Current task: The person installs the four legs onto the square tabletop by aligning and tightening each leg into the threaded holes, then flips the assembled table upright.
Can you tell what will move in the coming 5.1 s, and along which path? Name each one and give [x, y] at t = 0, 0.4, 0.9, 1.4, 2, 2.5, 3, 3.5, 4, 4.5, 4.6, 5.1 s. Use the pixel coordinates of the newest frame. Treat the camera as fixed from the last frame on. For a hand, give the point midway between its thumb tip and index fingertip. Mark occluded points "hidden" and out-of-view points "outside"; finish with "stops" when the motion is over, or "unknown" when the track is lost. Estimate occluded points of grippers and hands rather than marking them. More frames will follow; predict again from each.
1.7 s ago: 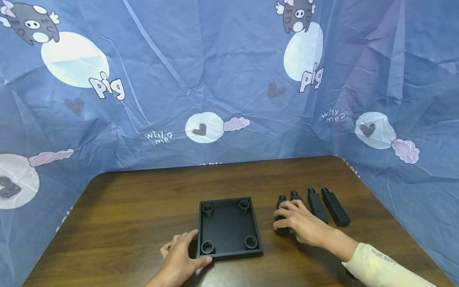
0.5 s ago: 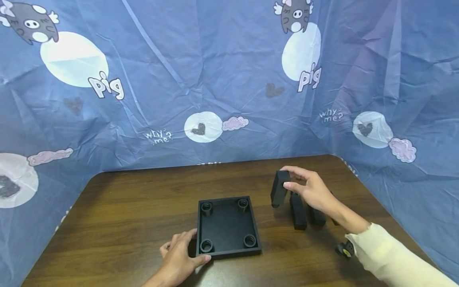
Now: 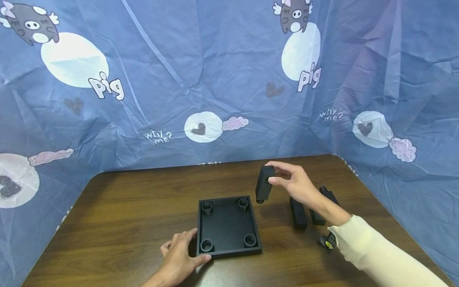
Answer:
black square table leg: [264, 184] [248, 184] [231, 184] [217, 187] [209, 191] [208, 194] stops
right hand: [262, 171] [248, 171] [230, 172] [217, 175] [207, 180] [205, 182] [201, 183] [199, 184] [202, 187] [198, 182] [198, 182] [201, 185]

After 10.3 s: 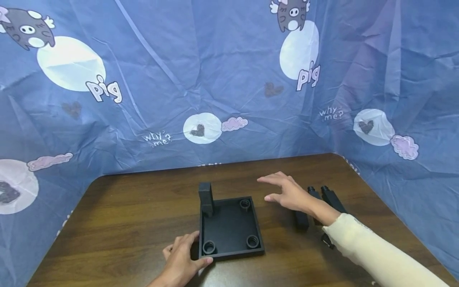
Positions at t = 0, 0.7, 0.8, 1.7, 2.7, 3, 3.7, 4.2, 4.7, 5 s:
black square table leg: [300, 213] [300, 213] [300, 213] [299, 209] [295, 202] [293, 194] [280, 189] [263, 188] [246, 191] [245, 192]
right hand: [257, 186] [283, 204] [287, 205] [294, 218] [285, 197] [284, 183] [274, 177] [258, 177] [244, 179] [243, 180]

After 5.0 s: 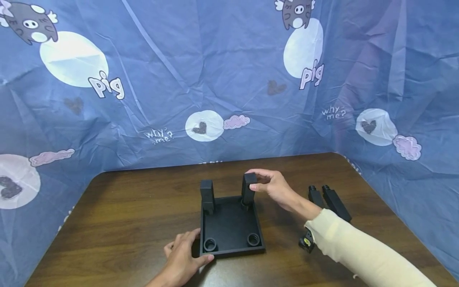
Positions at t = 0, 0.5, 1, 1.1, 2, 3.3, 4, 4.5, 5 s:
right hand: [244, 179] [243, 180] [236, 181] [235, 182] [236, 177] [240, 181] stops

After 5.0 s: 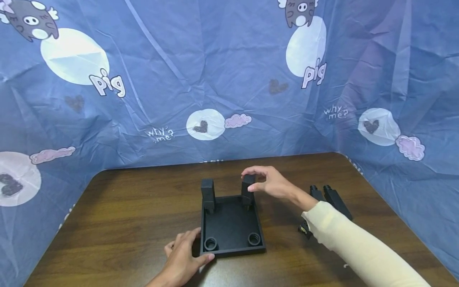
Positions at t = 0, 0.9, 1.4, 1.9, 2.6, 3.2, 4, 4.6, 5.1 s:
right hand: [242, 180] [242, 180] [243, 179] [244, 181] [243, 179] [243, 178] [261, 179] [278, 190] [300, 199]

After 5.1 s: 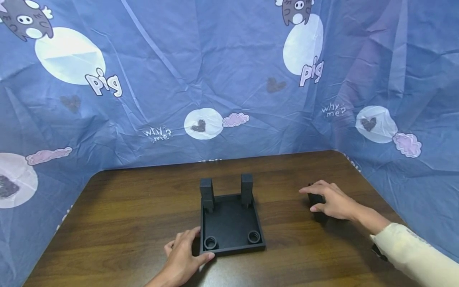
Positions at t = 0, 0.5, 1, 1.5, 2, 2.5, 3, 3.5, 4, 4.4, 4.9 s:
black square table leg: [317, 203] [317, 203] [315, 201] [316, 203] [311, 203] [299, 192] [292, 195] [278, 208] [262, 220] [253, 225] [251, 226]
right hand: [299, 197] [316, 205] [316, 210] [314, 212] [300, 200] [297, 178] [291, 180] [280, 188] [262, 198] [254, 205] [251, 211]

